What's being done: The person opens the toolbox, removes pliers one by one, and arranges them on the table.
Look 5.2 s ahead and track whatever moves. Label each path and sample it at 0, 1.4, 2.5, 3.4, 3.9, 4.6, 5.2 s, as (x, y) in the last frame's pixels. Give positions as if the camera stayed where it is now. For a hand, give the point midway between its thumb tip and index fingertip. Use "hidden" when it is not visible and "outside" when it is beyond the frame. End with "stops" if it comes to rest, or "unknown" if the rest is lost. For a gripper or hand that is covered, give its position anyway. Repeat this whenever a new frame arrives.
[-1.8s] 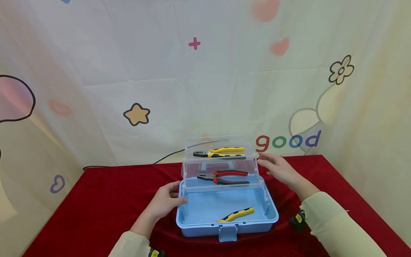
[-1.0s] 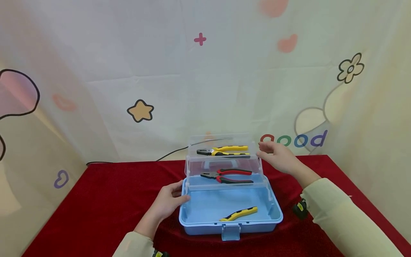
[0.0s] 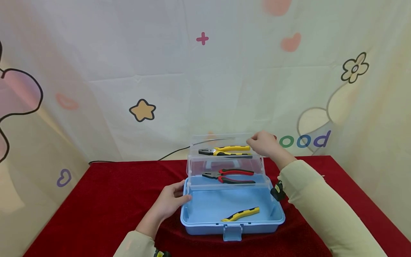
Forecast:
right hand: (248, 142) (240, 147) (242, 143) (240, 140) (235, 149) (231, 156) (230, 152)

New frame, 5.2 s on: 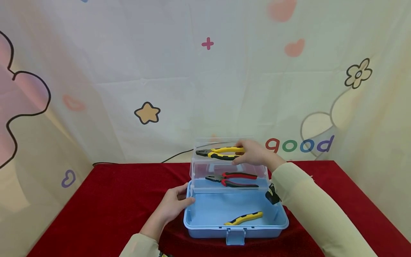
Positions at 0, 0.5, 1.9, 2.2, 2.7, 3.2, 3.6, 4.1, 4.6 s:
yellow-handled pliers: (219, 153) (221, 153) (236, 153) (239, 153) (244, 154) (248, 157) (254, 161) (263, 162) (272, 164)
right hand: (233, 155) (235, 154) (250, 155) (253, 156) (258, 157) (262, 162) (267, 165) (275, 168) (284, 170)

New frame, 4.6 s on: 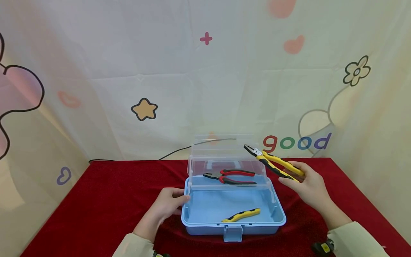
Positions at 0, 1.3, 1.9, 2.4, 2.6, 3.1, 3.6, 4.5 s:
yellow-handled pliers: (270, 161) (285, 167) (287, 170) (291, 172) (292, 173) (293, 175) (294, 178) (297, 183)
right hand: (282, 168) (293, 174) (296, 177) (298, 179) (299, 180) (299, 182) (300, 185) (304, 187)

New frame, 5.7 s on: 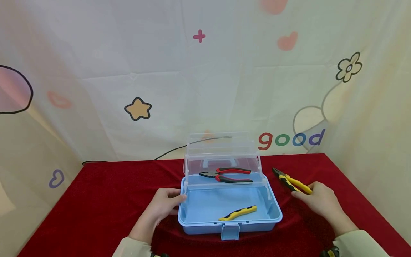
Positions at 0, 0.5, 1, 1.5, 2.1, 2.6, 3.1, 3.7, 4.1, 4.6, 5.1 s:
yellow-handled pliers: (292, 183) (289, 184) (288, 186) (287, 185) (286, 184) (294, 194) stops
right hand: (295, 190) (294, 195) (293, 198) (293, 199) (293, 200) (288, 191) (282, 183) (276, 178) (272, 176) (268, 174) (265, 172)

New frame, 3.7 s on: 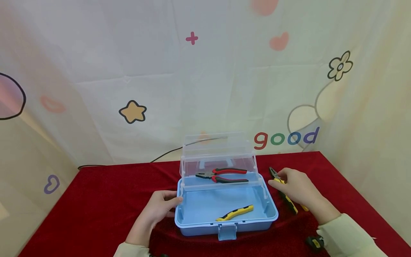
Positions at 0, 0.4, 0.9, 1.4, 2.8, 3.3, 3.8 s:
right hand: (271, 177) (267, 175) (264, 173) (261, 171) (250, 169) (247, 170) (243, 170)

